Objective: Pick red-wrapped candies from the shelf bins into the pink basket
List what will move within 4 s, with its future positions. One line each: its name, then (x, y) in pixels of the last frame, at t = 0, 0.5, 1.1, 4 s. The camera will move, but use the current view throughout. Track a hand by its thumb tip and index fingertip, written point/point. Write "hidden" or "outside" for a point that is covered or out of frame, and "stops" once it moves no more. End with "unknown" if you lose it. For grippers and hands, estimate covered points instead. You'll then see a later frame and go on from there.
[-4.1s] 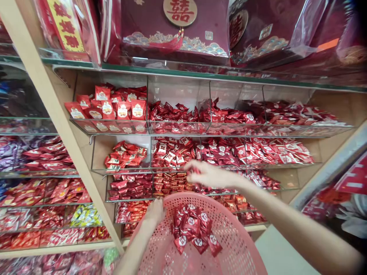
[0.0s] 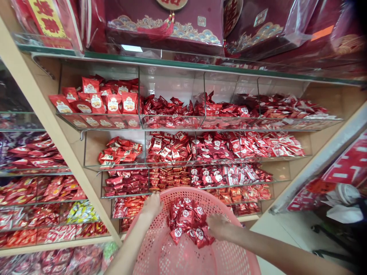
pink plastic basket: (188, 238) (187, 226) (183, 215) (188, 239)
right hand: (213, 233)/(210, 230) (184, 174)/(192, 177) (178, 121)/(170, 114) (203, 215)/(199, 209)

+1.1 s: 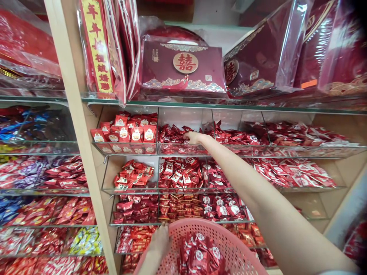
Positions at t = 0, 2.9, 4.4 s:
pink plastic basket: (198, 256) outside outside
right hand: (190, 147)/(183, 140) (222, 259)/(217, 249) outside/(207, 244)

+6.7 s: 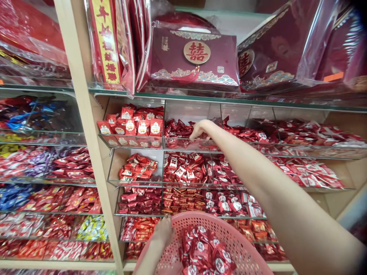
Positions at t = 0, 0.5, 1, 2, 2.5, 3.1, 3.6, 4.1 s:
pink plastic basket: (201, 254) (201, 254) (202, 261) outside outside outside outside (205, 273)
red-wrapped candy: hidden hidden hidden (216, 234) (216, 239) (219, 241) (217, 243) hidden

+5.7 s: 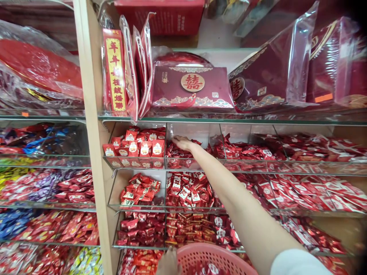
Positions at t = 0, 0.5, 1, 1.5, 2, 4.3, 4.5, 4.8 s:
pink plastic basket: (209, 264) (212, 269) (212, 267) (212, 274) outside outside outside outside
right hand: (172, 139)/(173, 139) (175, 143)/(175, 147) unknown

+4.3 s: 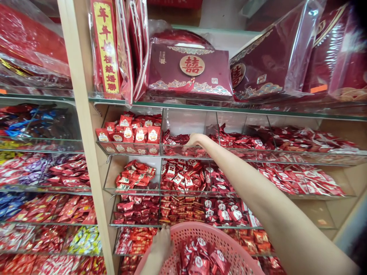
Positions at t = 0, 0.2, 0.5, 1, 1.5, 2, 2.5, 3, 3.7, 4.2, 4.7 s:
pink plastic basket: (200, 257) (200, 261) (201, 268) outside outside outside outside outside outside (203, 272) (201, 265)
red-wrapped candy: hidden hidden (196, 140) (200, 185) (205, 249) (201, 248) (209, 240) (212, 241) (206, 242) hidden hidden

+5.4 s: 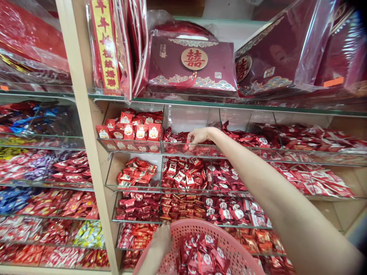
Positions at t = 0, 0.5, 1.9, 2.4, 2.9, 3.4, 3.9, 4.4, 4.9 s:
pink plastic basket: (200, 255) (199, 255) outside outside outside outside outside outside outside
red-wrapped candy: hidden (179, 135) (181, 129) (207, 214) (201, 243) (202, 246) (204, 233) (196, 244) (185, 246)
left hand: (170, 237)/(170, 222) (171, 236)/(170, 223) (171, 235)/(170, 224) (173, 237)/(170, 223) (172, 237)/(170, 225) (172, 236)/(170, 224) (172, 237)/(171, 224) (176, 237)/(173, 227) (177, 244)/(175, 247)
right hand: (190, 152)/(189, 146) (173, 132)/(178, 134) (172, 133)/(175, 130) (207, 222)/(204, 217) (201, 252)/(197, 243) (201, 253)/(196, 238) (202, 236)/(198, 236) (194, 248)/(195, 252) (183, 265)/(185, 249)

